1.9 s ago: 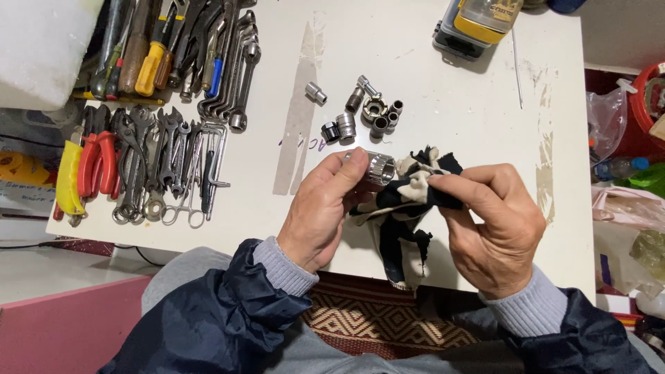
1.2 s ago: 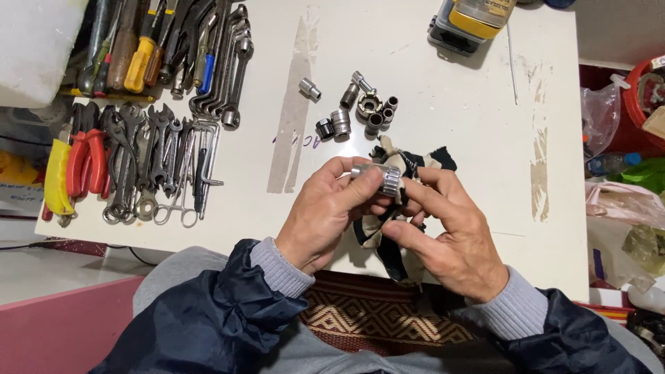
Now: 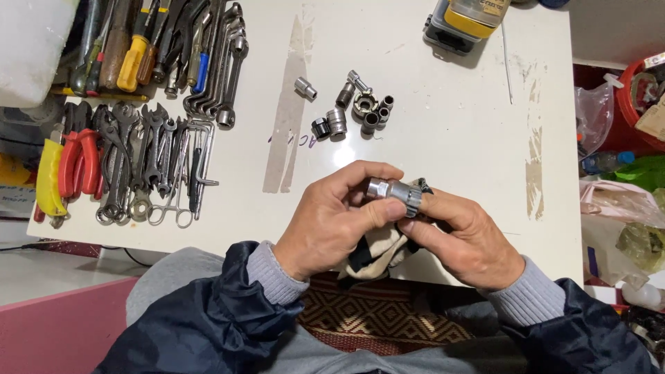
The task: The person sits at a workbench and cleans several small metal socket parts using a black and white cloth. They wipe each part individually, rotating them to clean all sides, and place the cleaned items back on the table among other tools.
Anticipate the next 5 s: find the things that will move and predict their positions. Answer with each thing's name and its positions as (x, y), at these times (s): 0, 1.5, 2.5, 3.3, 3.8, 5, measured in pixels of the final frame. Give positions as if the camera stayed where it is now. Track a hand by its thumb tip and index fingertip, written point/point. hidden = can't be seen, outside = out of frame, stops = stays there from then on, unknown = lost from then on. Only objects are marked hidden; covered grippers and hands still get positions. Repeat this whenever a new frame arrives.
black and white cloth: (382, 245) (381, 240) (390, 226) (415, 191) (405, 202) (428, 207)
large chrome socket with ribbed end: (395, 193) (388, 187) (365, 168) (384, 195) (375, 207) (401, 193)
left hand: (400, 207)/(402, 179) (406, 191)/(374, 206) (386, 178)/(379, 182) (386, 205)/(394, 175) (385, 218)/(390, 179) (407, 221)/(409, 187)
right hand: (404, 225)/(384, 194) (409, 220)/(391, 191) (425, 213)/(401, 178) (418, 205)/(415, 186) (410, 216)/(396, 194) (465, 159)/(465, 140)

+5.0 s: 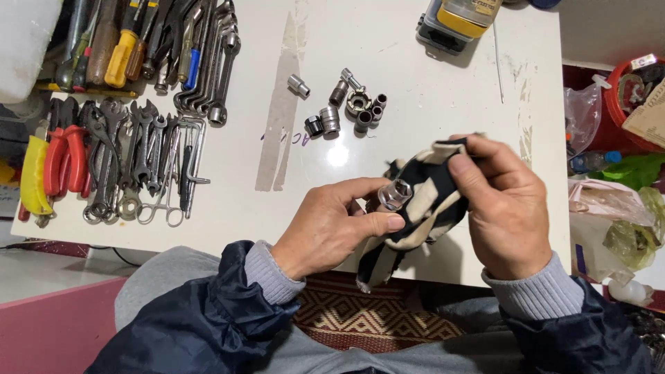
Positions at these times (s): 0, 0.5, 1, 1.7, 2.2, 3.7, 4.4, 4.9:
black and white cloth: (421, 208) (403, 204) (425, 249) (410, 220) (418, 205) (417, 197) (419, 198) (423, 203)
large chrome socket with ribbed end: (394, 194) (402, 209) (411, 224) (328, 114) (302, 16) outside outside outside
left hand: (400, 222)/(402, 188) (405, 227)/(408, 216) (417, 246)/(408, 248) (344, 130)/(329, 116) (318, 33)/(300, 23) outside outside outside
right hand: (457, 160)/(457, 141) (413, 211)/(390, 181) (428, 188)/(416, 193) (414, 238)/(393, 192) (428, 226)/(401, 180) (382, 214)/(392, 200) (387, 218)/(390, 197) (412, 222)/(397, 198)

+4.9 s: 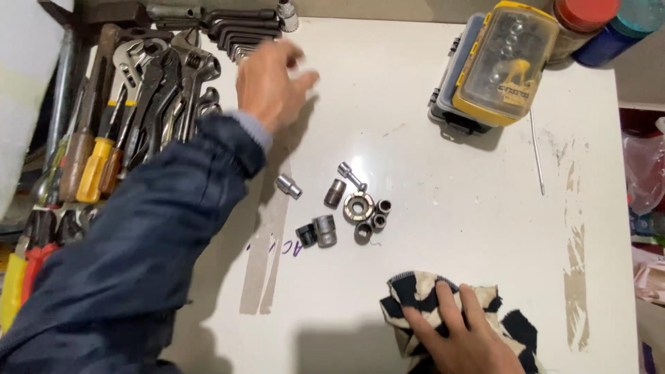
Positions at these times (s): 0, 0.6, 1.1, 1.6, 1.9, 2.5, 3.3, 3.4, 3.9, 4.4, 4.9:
black and white cloth: (442, 317) (435, 339) (435, 339) (436, 335) (440, 326) outside outside outside outside outside outside
wide steel socket with knurled band: (325, 231) (325, 231) (332, 223) (334, 218) (328, 256) (349, 307) outside outside hidden hidden hidden
left hand: (314, 70)/(300, 57) (323, 239)/(305, 213) (351, 238)/(318, 229) (335, 236)/(323, 226) (331, 284)/(324, 252) outside outside outside outside outside outside
right hand: (427, 339)/(410, 308) (447, 354)/(412, 299) (444, 349)/(418, 299) (463, 339)/(420, 296) (472, 340)/(439, 282) outside outside outside/(406, 357) outside outside/(405, 368) outside

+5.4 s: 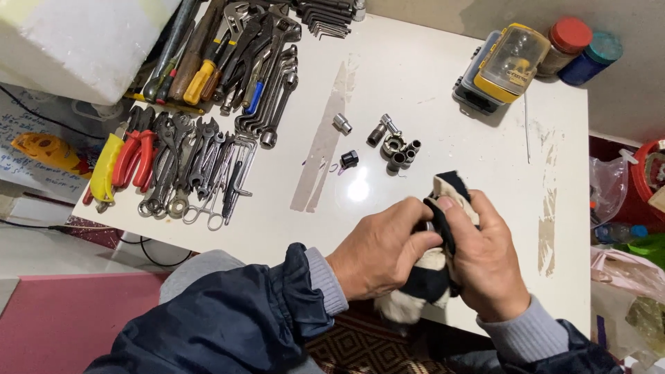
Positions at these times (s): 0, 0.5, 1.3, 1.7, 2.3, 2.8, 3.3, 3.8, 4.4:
black and white cloth: (434, 255) (451, 219) (449, 229) (432, 267) (440, 241) (438, 237) stops
wide steel socket with knurled band: hidden hidden hidden (431, 231) (422, 213) (413, 206) (414, 206) (410, 210) (400, 208)
left hand: (435, 238)/(426, 226) (438, 220)/(427, 247) (429, 224)/(422, 230) (436, 240)/(426, 228) (412, 200)/(426, 209) (406, 187)/(420, 208) (406, 189)/(417, 211) (404, 192)/(420, 214) (400, 178)/(406, 216)
right hand: (445, 200)/(439, 206) (448, 218)/(459, 197) (446, 214)/(454, 204) (443, 205)/(434, 201) (458, 216)/(443, 202) (434, 235)/(439, 205) (444, 233)/(465, 218) (431, 245)/(465, 203) (429, 242)/(473, 215)

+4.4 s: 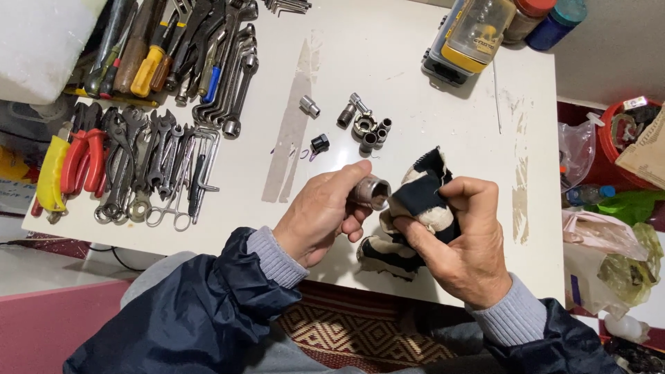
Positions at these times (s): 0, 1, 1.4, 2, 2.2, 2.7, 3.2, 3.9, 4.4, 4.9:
black and white cloth: (414, 216) (402, 222) (405, 221) (385, 234) (385, 261) (400, 242) (401, 246) (398, 246) (395, 271) (396, 240)
wide steel socket with knurled band: (372, 192) (373, 188) (367, 185) (383, 198) (387, 200) (390, 210) (400, 214) (394, 215) (401, 207) (386, 207)
left hand: (369, 161)/(379, 199) (369, 159)/(376, 190) (361, 156)/(371, 184) (380, 178)/(387, 194) (388, 200)/(396, 187) (385, 184)/(386, 211) (399, 197)/(389, 224) (394, 186)/(390, 232) (398, 217)/(407, 188) (397, 204)/(392, 202)
right hand: (405, 224)/(447, 193) (397, 235)/(403, 190) (399, 234)/(441, 211) (384, 242)/(375, 206) (394, 235)/(378, 204) (399, 234)/(391, 220) (399, 237)/(398, 216) (400, 236)/(395, 214) (409, 239)/(401, 216) (398, 231)/(395, 213)

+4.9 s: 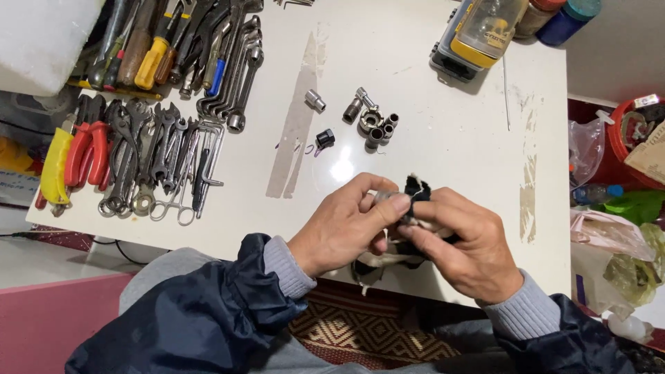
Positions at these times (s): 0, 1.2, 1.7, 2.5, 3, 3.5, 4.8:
black and white cloth: (403, 237) (408, 230) (423, 235) (435, 214) (412, 232) (419, 227) (410, 232)
wide steel socket with knurled band: (393, 204) (392, 206) (388, 185) (391, 206) (395, 213) stops
left hand: (405, 200)/(399, 199) (396, 180)/(394, 220) (391, 189)/(392, 174) (399, 194)/(412, 180) (403, 212)/(398, 203) (400, 199)/(395, 213) (401, 194)/(395, 211)
right hand: (405, 228)/(402, 210) (405, 231)/(399, 207) (459, 196)/(443, 193) (465, 193)/(448, 160) (412, 227)/(409, 192) (418, 226)/(421, 192) (419, 221)/(417, 194)

